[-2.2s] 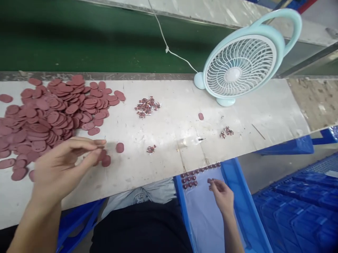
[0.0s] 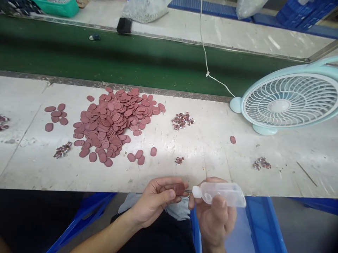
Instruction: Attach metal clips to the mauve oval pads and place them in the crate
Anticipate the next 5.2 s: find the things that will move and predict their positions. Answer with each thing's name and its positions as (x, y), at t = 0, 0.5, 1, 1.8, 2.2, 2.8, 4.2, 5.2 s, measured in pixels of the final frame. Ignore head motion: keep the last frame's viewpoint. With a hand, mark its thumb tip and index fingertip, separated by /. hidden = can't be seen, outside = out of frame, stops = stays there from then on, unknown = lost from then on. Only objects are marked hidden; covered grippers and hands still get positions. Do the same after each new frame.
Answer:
clear glue bottle: (219, 194) hidden hidden (217, 165) (217, 160) stops
mauve oval pad: (178, 189) (175, 188) (175, 188) (173, 187) (161, 180) (159, 179) (173, 181) (225, 210)
metal clip: (179, 160) (179, 160) (179, 160) (179, 160) (179, 160) (177, 169) (177, 177) (224, 210)
left hand: (176, 192)/(181, 181) (175, 192)/(180, 181) (175, 192)/(180, 180) (173, 189)/(177, 179) (161, 180)/(163, 174) (159, 179)/(161, 173) (171, 183)/(172, 187) (156, 159)/(160, 154)

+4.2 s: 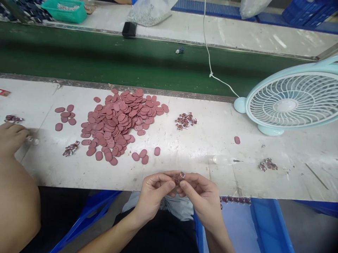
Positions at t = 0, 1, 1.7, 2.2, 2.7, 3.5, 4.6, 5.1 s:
mauve oval pad: (177, 180) (229, 212) (227, 210) (225, 212) (221, 212) hidden hidden hidden
metal clip: (181, 176) (230, 212) (228, 210) (227, 213) (221, 212) hidden hidden hidden
mauve oval pad: (157, 151) (164, 150) (164, 152) (164, 154) (166, 157) (161, 174) (153, 174) (154, 167)
left hand: (175, 182)/(176, 186) (159, 158)/(164, 154) (162, 156)/(166, 150) (161, 158)/(165, 153) (161, 161)/(166, 156) (157, 178)/(162, 174) (151, 177)/(161, 172) (148, 171)/(149, 165)
right hand: (182, 182)/(179, 178) (228, 211)/(230, 211) (224, 208)/(227, 207) (222, 210)/(225, 209) (218, 207)/(221, 206) (198, 183)/(194, 180) (172, 173)/(164, 159) unknown

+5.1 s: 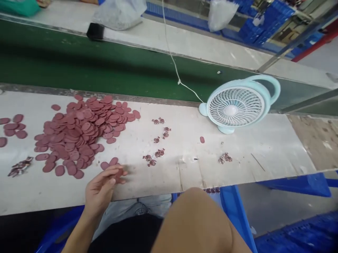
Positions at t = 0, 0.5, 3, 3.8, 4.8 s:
clear glue bottle: (186, 160) (186, 160) (176, 172) (191, 153) (191, 153)
mauve oval pad: (118, 174) (114, 176) (137, 173) (127, 169) (133, 173)
metal clip: hidden hidden (154, 150) (154, 150) (134, 167)
left hand: (113, 179)/(115, 172) (112, 179)/(115, 172) (133, 172)/(141, 166) (122, 170)/(128, 162) (131, 175)/(134, 165)

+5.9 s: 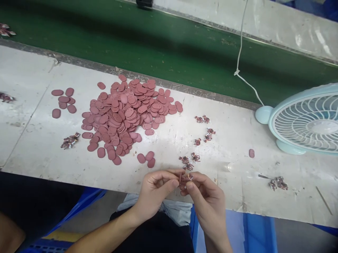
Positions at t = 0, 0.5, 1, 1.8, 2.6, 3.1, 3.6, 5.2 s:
clear glue bottle: (239, 169) (239, 169) (239, 169) (239, 169) (241, 168) (241, 186) (240, 216) (246, 219)
mauve oval pad: (183, 182) (232, 220) (226, 226) (216, 218) hidden hidden hidden hidden
metal clip: (188, 179) (241, 224) (229, 229) (218, 220) hidden hidden hidden hidden
mauve oval pad: (149, 155) (153, 160) (158, 165) (171, 177) (192, 196) (195, 189) stops
left hand: (179, 181)/(181, 183) (145, 164)/(157, 158) (155, 167)/(165, 160) (165, 180)/(174, 172) (186, 194)/(191, 184) (190, 191)/(194, 180) stops
right hand: (188, 183)/(187, 177) (244, 225)/(240, 219) (226, 224)/(225, 224) (214, 215)/(216, 214) (257, 169)/(244, 163) unknown

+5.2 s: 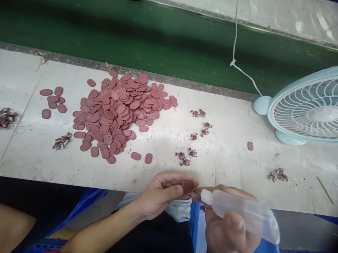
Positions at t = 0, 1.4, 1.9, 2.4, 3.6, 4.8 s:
clear glue bottle: (242, 213) (234, 165) stops
mauve oval pad: (187, 186) (176, 179) (178, 183) (179, 181) (232, 220) (230, 213)
metal clip: (192, 153) (186, 184) (183, 182) (184, 179) (234, 223) (230, 213)
mauve oval pad: (148, 158) (148, 158) (148, 158) (148, 158) (148, 162) (151, 172)
left hand: (184, 188)/(190, 177) (172, 184)/(176, 172) (175, 187)/(174, 188) (176, 183)/(176, 186) (152, 169)/(156, 159) (151, 174)/(154, 165)
right hand: (263, 223)/(234, 189) (188, 189)/(187, 181) (183, 188)/(177, 177) (182, 184)/(180, 174) (233, 217)/(232, 218) (270, 220)/(259, 223)

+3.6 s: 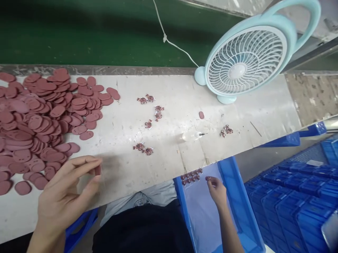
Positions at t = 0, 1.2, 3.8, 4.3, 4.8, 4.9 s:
clear glue bottle: (190, 136) (190, 136) hidden (181, 179) (194, 142) (197, 139)
mauve oval pad: (209, 179) (200, 176) hidden hidden hidden hidden
metal clip: (211, 181) (200, 176) hidden hidden hidden hidden
mauve oval pad: (98, 169) (104, 178) (134, 180) (135, 182) (128, 184) (127, 184)
left hand: (104, 175)/(102, 163) (97, 182)/(103, 170) (135, 184)/(138, 171) (135, 184)/(139, 172) (129, 188)/(130, 175) (128, 188)/(131, 173)
right hand: (209, 177)/(209, 177) (225, 167)/(220, 173) unknown

